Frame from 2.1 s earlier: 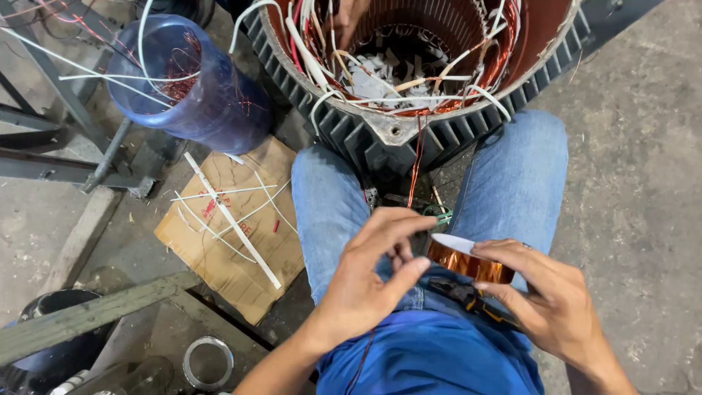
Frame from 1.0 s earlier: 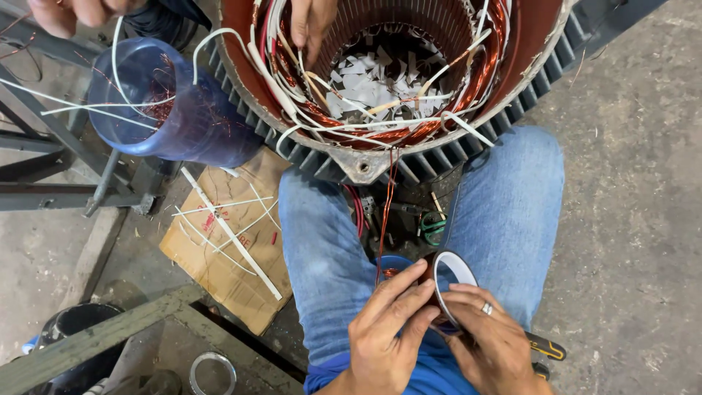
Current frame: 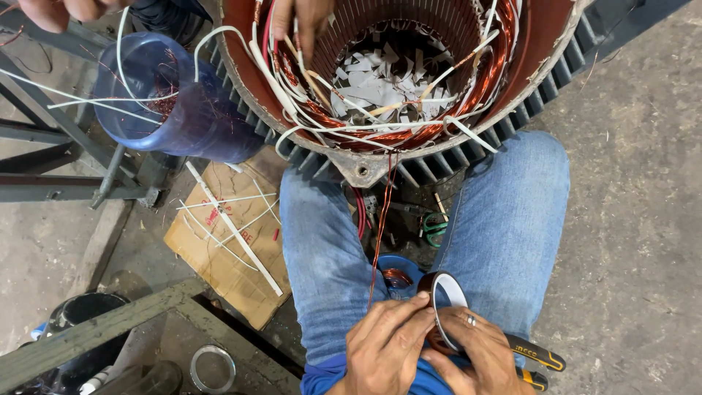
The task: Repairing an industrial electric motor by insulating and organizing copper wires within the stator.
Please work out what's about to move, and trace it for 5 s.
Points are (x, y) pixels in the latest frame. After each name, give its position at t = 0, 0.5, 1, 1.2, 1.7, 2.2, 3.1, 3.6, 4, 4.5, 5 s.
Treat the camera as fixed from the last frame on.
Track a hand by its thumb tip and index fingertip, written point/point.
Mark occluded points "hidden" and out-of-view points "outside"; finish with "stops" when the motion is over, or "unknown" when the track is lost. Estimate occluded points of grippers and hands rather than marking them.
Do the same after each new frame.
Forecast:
amber tape roll: (443, 307) (449, 303) (450, 300) (450, 300) (451, 299) (451, 297) (435, 308) (415, 301) (405, 314) (442, 314) (483, 132)
left hand: (432, 325)/(433, 316) (426, 324)/(426, 295) (429, 334)/(429, 310) (439, 343)/(433, 312) (443, 343)/(436, 318) (440, 343)/(437, 306) (433, 353)/(424, 320) (418, 354)/(393, 329) (420, 373)/(404, 350) (429, 391)/(453, 377) (289, 184)/(284, 175)
right hand: (422, 358)/(434, 325) (423, 362)/(433, 332) (426, 355)/(432, 333) (427, 356)/(436, 327) (424, 352)/(438, 333) (429, 349)/(441, 330) (418, 374)/(432, 336) (441, 355)/(447, 322) (441, 358)/(443, 330) (488, 352)/(489, 320) (457, 172)/(442, 148)

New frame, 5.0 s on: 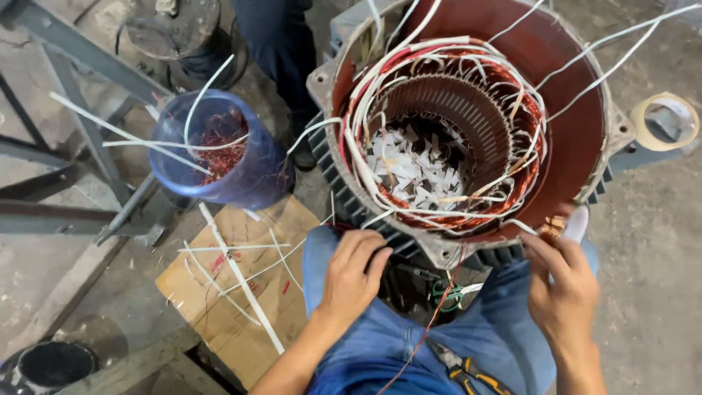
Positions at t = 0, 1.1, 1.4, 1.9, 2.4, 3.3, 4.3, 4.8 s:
amber tape roll: (565, 228) (572, 225) (575, 217) (579, 198) (575, 201) (575, 208) (568, 220) (566, 224)
left hand: (388, 253)/(385, 245) (380, 255)/(389, 240) (384, 255)/(389, 237) (389, 246)/(391, 226) (403, 234)/(398, 213) (388, 210)/(362, 161) (360, 195)/(369, 176) (363, 193)/(366, 181)
right hand: (534, 256)/(527, 235) (531, 249)/(527, 228) (530, 236)/(527, 222) (532, 221)/(528, 203) (527, 220)/(525, 205) (532, 231)/(525, 213) (531, 240)/(522, 230) unknown

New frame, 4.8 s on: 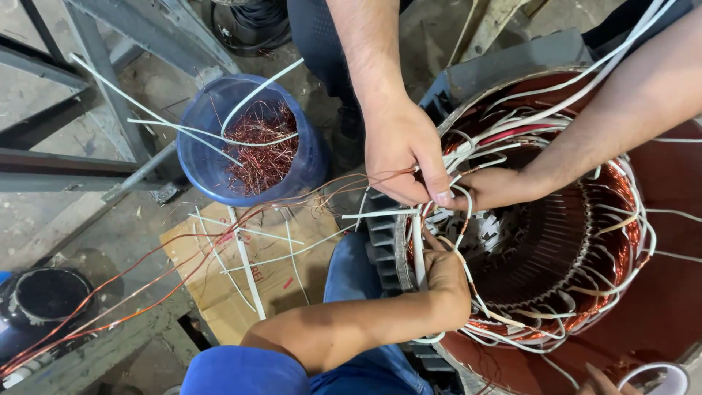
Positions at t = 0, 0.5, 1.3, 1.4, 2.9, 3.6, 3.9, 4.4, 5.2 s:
amber tape roll: (648, 390) (643, 394) outside outside hidden hidden (621, 364) (620, 344) (651, 357)
left hand: (427, 262)/(429, 239) (419, 271)/(426, 231) (445, 294)/(417, 239) (448, 295)/(408, 249) (413, 283)/(418, 271) (429, 277)/(428, 260) (425, 278)/(423, 273) (428, 239)/(415, 229) (486, 388)/(466, 364)

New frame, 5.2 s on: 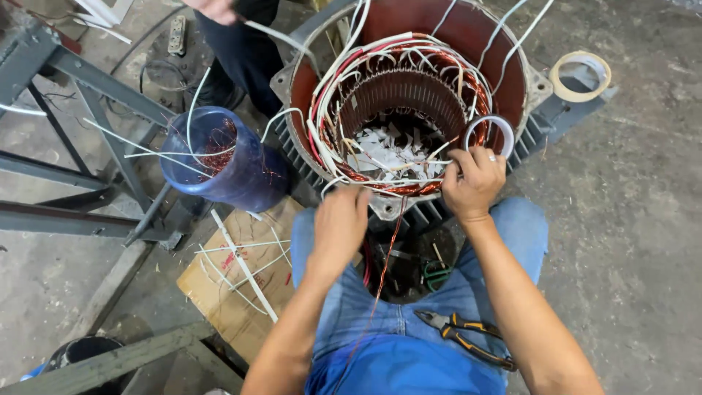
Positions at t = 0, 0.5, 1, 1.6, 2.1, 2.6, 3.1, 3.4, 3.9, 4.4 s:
amber tape roll: (488, 137) (492, 134) (434, 277) (361, 276) (390, 270) (388, 309) (381, 337) (370, 321) (372, 324) (380, 301)
twisted copper wire lead: (381, 283) (382, 244) (375, 246) (373, 253) (378, 248) (375, 247) (377, 256) (375, 243) (380, 251) (382, 251)
left hand: (369, 192)/(363, 195) (368, 281)/(379, 266) (347, 311)/(362, 303) (352, 327)/(368, 319) (359, 291)/(372, 288) (363, 302)/(367, 283) (359, 326)/(366, 303) (359, 311)/(363, 289) (376, 351)/(379, 300) (396, 334)/(383, 291)
right hand: (456, 160)/(449, 156) (466, 162)/(459, 150) (442, 304)/(452, 256) (369, 277)/(361, 276) (383, 280)/(381, 246) (408, 342)/(397, 281) (393, 370)/(383, 326) (401, 365)/(393, 332) (390, 336)/(360, 319) (390, 321)/(389, 307)

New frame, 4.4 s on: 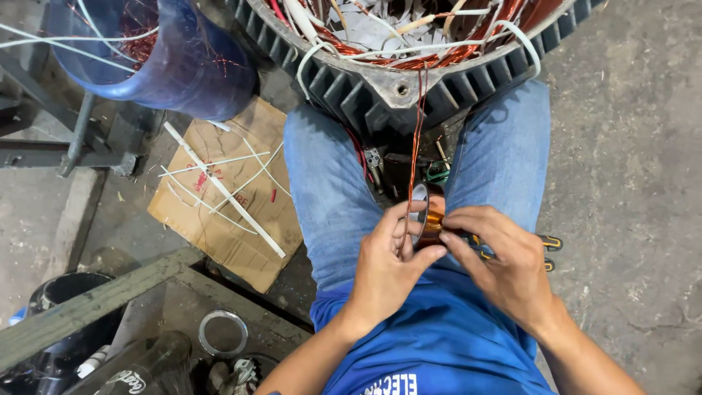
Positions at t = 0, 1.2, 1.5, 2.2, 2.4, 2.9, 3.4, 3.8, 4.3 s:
left hand: (446, 252)/(426, 204) (432, 249)/(425, 207) stops

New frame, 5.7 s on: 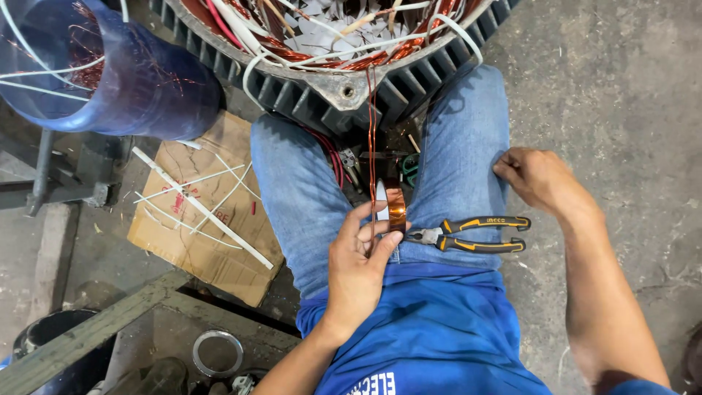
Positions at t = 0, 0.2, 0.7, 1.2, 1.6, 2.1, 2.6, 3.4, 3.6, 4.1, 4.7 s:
amber tape roll: (391, 205) (389, 207) (394, 211) (388, 208) (377, 215) (387, 207) (388, 211) (381, 216) (389, 200) (384, 209) (392, 206)
right hand: (500, 169)/(504, 174) (495, 173)/(523, 173) (432, 229)/(430, 203) (411, 226)/(407, 217) (413, 233)/(409, 219) (417, 232)/(419, 215) (417, 228)/(415, 215) (409, 224)/(408, 213) (420, 232)/(421, 220) (408, 222)/(409, 212) (413, 227)/(415, 217)

